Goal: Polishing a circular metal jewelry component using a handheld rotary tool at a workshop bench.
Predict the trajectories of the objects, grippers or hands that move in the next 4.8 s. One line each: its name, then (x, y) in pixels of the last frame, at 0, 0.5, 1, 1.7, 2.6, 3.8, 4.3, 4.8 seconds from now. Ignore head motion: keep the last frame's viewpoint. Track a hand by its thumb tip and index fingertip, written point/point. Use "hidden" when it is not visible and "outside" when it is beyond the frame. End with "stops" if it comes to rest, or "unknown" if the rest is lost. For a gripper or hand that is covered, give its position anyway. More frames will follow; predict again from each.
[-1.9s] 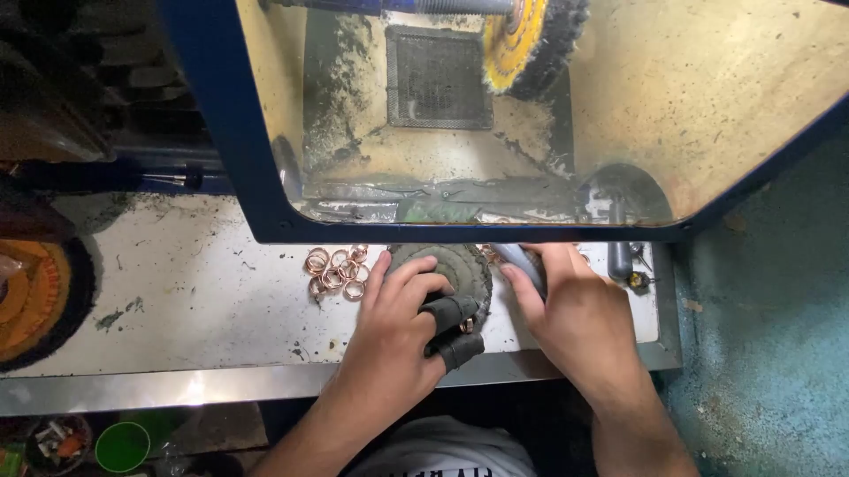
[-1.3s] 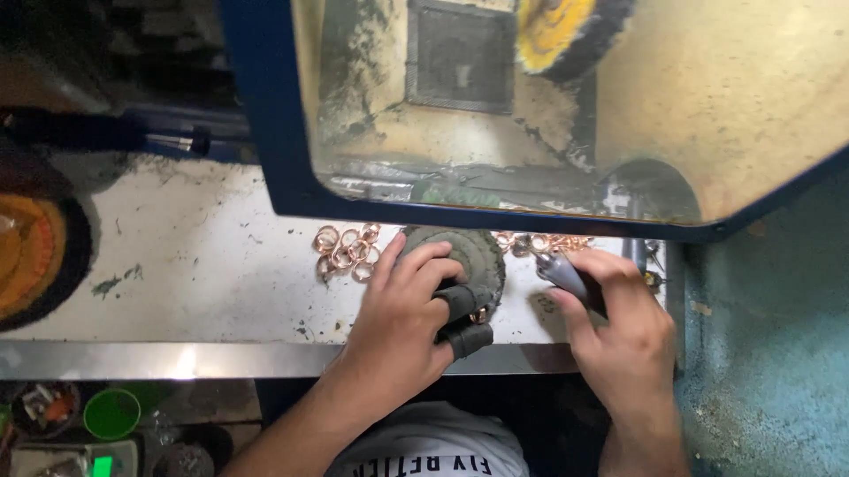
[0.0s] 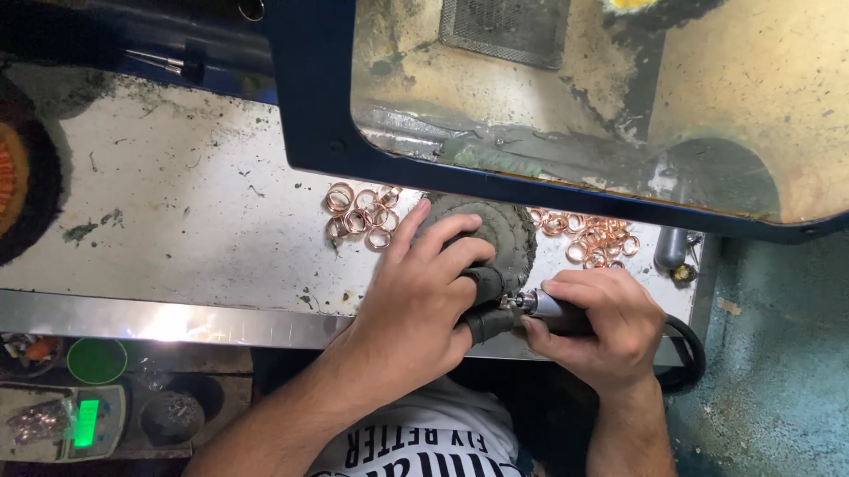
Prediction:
left hand: (482, 311)/(469, 307) (467, 312)/(469, 305) (454, 316)/(460, 312) stops

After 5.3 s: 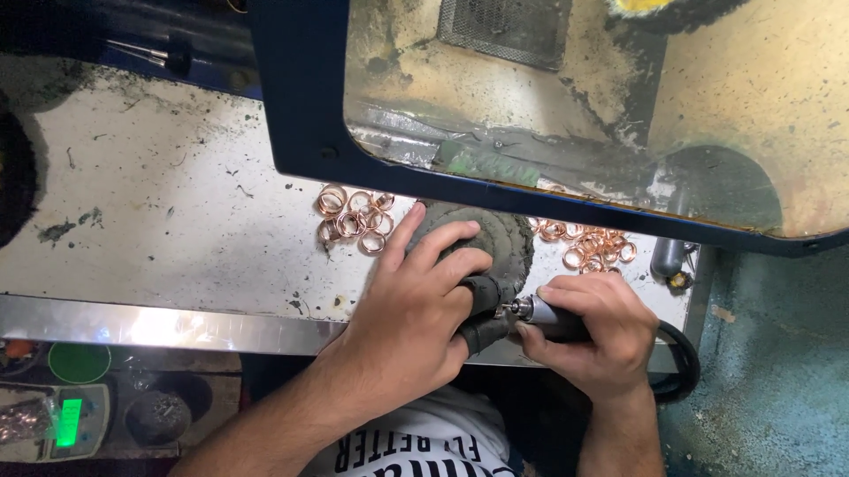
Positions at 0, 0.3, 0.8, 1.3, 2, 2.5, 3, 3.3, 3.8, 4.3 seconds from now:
grey handheld rotary tool: (553, 315) (556, 316) (554, 316) (604, 311) (622, 310) (620, 308) (683, 302) (675, 293) (672, 270) (536, 304)
rose gold ring: hidden hidden hidden hidden hidden hidden hidden hidden (637, 262) (497, 307)
left hand: (454, 327)/(458, 321) (453, 326)/(458, 321) (451, 323)/(456, 318) (459, 326)/(460, 320) (458, 331)/(452, 321) (333, 257)/(320, 252) (398, 345)/(393, 352) (469, 361)/(438, 321) (438, 335)/(402, 340) (467, 349)/(438, 321)
right hand: (516, 321)/(546, 293) (517, 324)/(549, 293) (516, 321)/(545, 293) (556, 323)/(610, 298) (582, 307)/(625, 291) (583, 297)/(624, 285) (630, 283)/(683, 272) (640, 278)/(674, 263) (643, 263)/(672, 262) (500, 311)/(516, 275)

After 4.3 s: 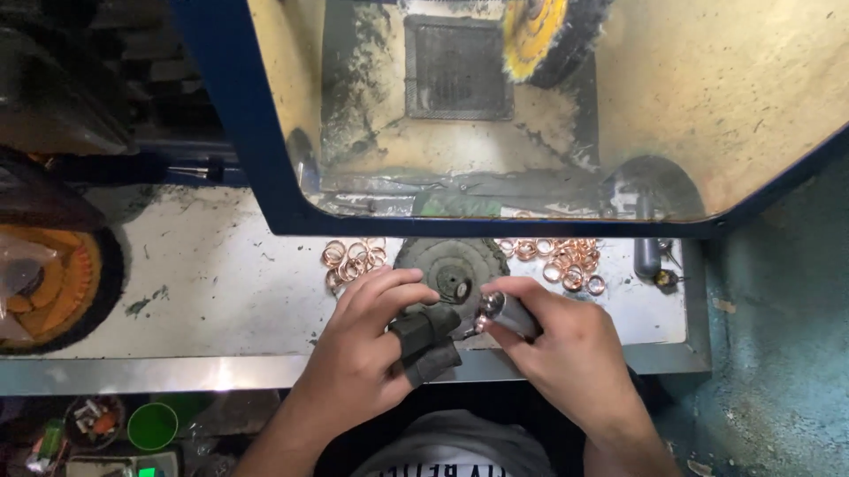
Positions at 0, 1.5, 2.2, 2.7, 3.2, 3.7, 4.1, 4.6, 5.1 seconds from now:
grey handheld rotary tool: (513, 315) (552, 311) (554, 279) (535, 264) (567, 289) (540, 330) (532, 329) stops
left hand: (447, 357)/(423, 338) (457, 351)/(454, 333) (461, 346)/(447, 339) (444, 351)/(445, 343) (472, 345)/(454, 336) (446, 347)/(456, 333) (448, 347)/(453, 338) (444, 347)/(445, 342) (444, 347)/(446, 343)
right hand: (485, 326)/(491, 292) (496, 341)/(531, 286) (534, 280)/(555, 254) (515, 262)/(545, 252) (550, 295)/(566, 269) (508, 338)/(533, 306) (499, 339)/(522, 307) stops

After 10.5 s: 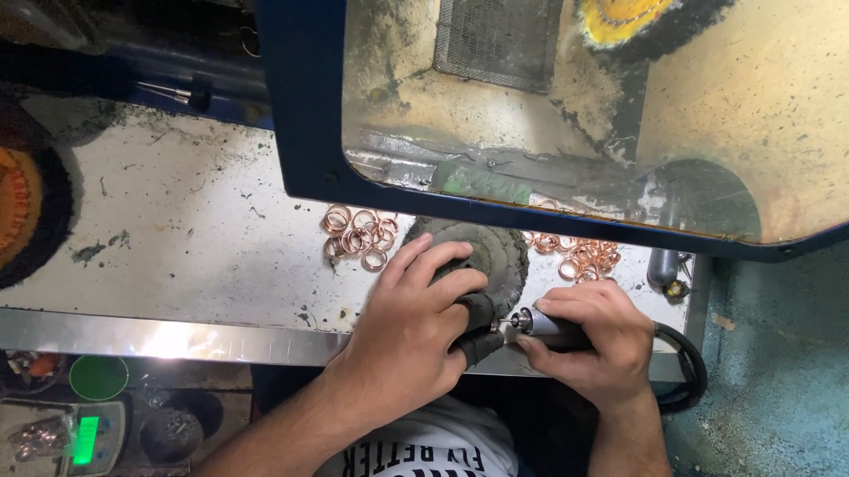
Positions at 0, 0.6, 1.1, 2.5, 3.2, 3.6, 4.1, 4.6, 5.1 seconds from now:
grey handheld rotary tool: (553, 327) (552, 327) (548, 330) (597, 317) (598, 320) (600, 318) (629, 292) (615, 304) (555, 287)
rose gold ring: (497, 326) (497, 327) (496, 328) (495, 325) (471, 307) hidden hidden hidden hidden
rose gold ring: hidden hidden hidden hidden hidden hidden (586, 273) (561, 296) (495, 317)
left hand: (449, 336)/(452, 334) (450, 337)/(453, 335) (464, 330)/(460, 330) (472, 337)/(455, 333) (478, 330)/(446, 288) (353, 265)/(323, 244) (487, 412)/(479, 360) (435, 361)/(418, 363) (479, 336)/(473, 309)
right hand: (515, 335)/(544, 306) (514, 334)/(543, 305) (511, 337)/(541, 308) (561, 315)/(602, 299) (562, 319)/(602, 301) (561, 312)/(603, 293) (589, 284)/(627, 272) (562, 303)/(616, 276) (497, 308)/(551, 262)

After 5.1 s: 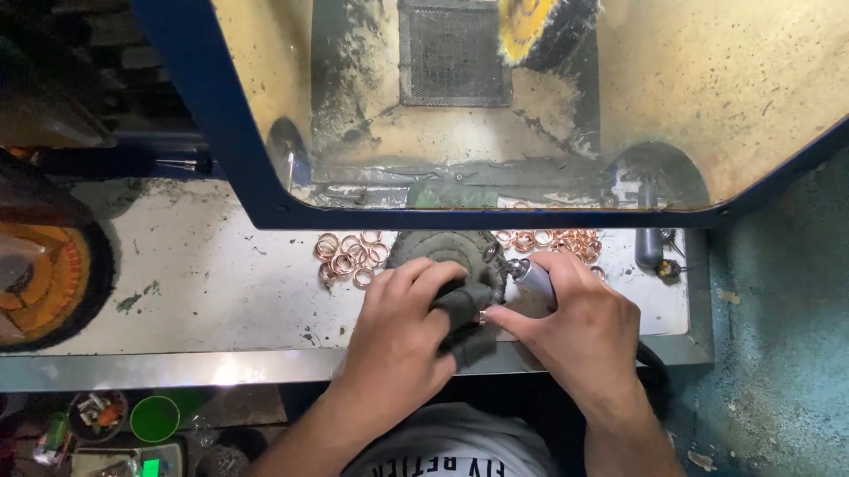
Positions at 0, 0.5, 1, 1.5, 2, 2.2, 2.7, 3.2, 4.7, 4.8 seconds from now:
grey handheld rotary tool: (539, 282) (569, 295) (557, 288) (541, 251) (554, 254) (568, 285) (543, 321) (535, 320) stops
left hand: (465, 335)/(456, 311) (455, 338)/(445, 328) (489, 332)/(460, 318) (480, 335)/(445, 327) (486, 337)/(447, 328) (468, 332)/(447, 328) (448, 344)/(447, 334) stops
right hand: (487, 309)/(532, 259) (512, 319)/(561, 275) (521, 301)/(562, 255) (520, 254)/(560, 257) (520, 259)/(576, 261) (547, 297)/(574, 272) (513, 326)/(531, 299) stops

